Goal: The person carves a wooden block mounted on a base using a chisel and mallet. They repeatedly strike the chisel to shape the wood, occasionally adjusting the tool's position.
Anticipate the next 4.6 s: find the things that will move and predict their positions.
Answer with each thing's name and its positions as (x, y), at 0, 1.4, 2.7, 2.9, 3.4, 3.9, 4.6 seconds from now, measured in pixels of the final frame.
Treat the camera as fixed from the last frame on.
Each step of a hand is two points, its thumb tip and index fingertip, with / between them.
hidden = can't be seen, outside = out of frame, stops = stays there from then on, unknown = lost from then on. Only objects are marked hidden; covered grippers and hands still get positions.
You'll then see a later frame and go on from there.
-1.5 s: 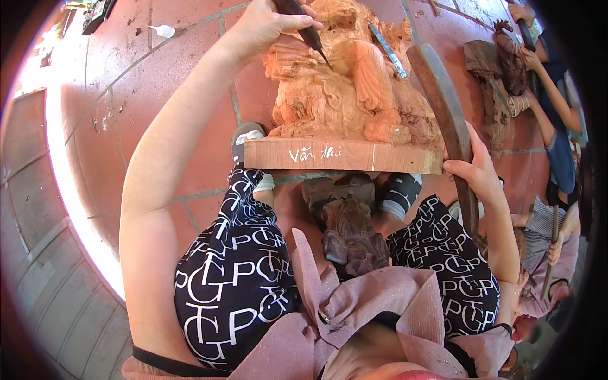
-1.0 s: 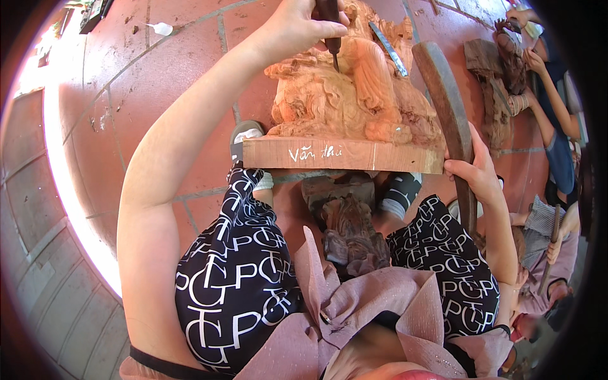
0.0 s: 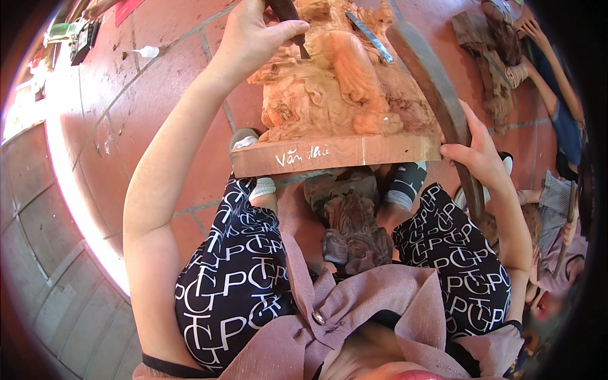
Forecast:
chisel with dark wooden handle: (289, 16) (283, 21) (309, 46) (293, 25) (306, 48) (291, 47) (286, 53)
long curved wooden mallet: (448, 109) (431, 63) (436, 66) (434, 64) (433, 67) stops
left hand: (303, 25)/outside (300, 39)/(299, 15) (317, 60)/(323, 36) (308, 43)/(310, 17) (318, 65)/(319, 42) (319, 62)/(319, 36) (313, 66)/(310, 38)
right hand: (447, 150)/(440, 102) (449, 93)/(448, 47) (447, 99)/(447, 44) (444, 99)/(448, 42) (446, 104)/(447, 45) (452, 105)/(457, 49) (448, 106)/(456, 51)

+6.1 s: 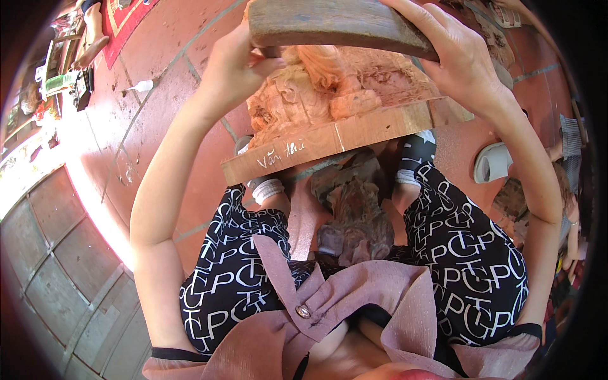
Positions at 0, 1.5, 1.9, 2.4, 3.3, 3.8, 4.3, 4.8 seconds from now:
chisel with dark wooden handle: (270, 51) (213, 32) (230, 47) (222, 38) (261, 38) (239, 39) (217, 34) (227, 46)
long curved wooden mallet: (385, 26) (431, 74) (429, 71) (429, 69) (351, 14) (367, 27) (384, 25) (375, 23)
left hand: (280, 56)/(275, 31) (218, 38)/(205, 17) (238, 47)/(233, 33) (236, 43)/(226, 26) (276, 49)/(266, 29) (245, 37)/(242, 22) (232, 29)/(221, 21) (247, 46)/(227, 32)
right hand: (411, 58)/outside (432, 115)/(418, 58) (431, 114)/(416, 61) (430, 114)/(417, 61) (398, 50)/outside (404, 75)/outside (410, 73)/outside (389, 61)/outside

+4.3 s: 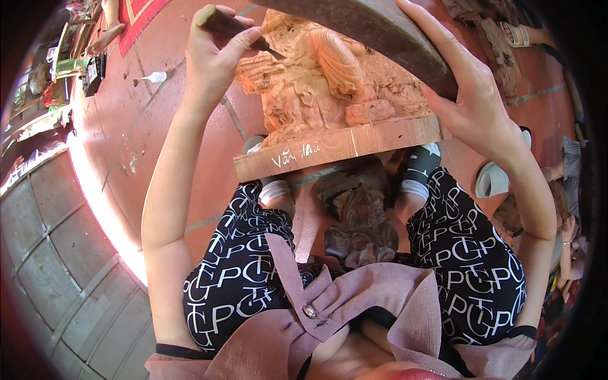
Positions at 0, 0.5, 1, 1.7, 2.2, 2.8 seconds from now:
chisel with dark wooden handle: (239, 32) (248, 46) (256, 57) (236, 47) (260, 62) (253, 62)
long curved wooden mallet: (404, 40) (397, 38) (328, 28) (400, 25) (360, 21) (359, 33)
left hand: (255, 29)/(244, 20) (268, 47)/(250, 32) (277, 57)/(265, 39) (246, 46)/(224, 31) (278, 69)/(265, 51) (262, 73)/(255, 54)
right hand: (423, 86)/(403, 0) (406, 74)/outside (394, 38)/outside (430, 61)/outside (399, 57)/outside (395, 73)/outside

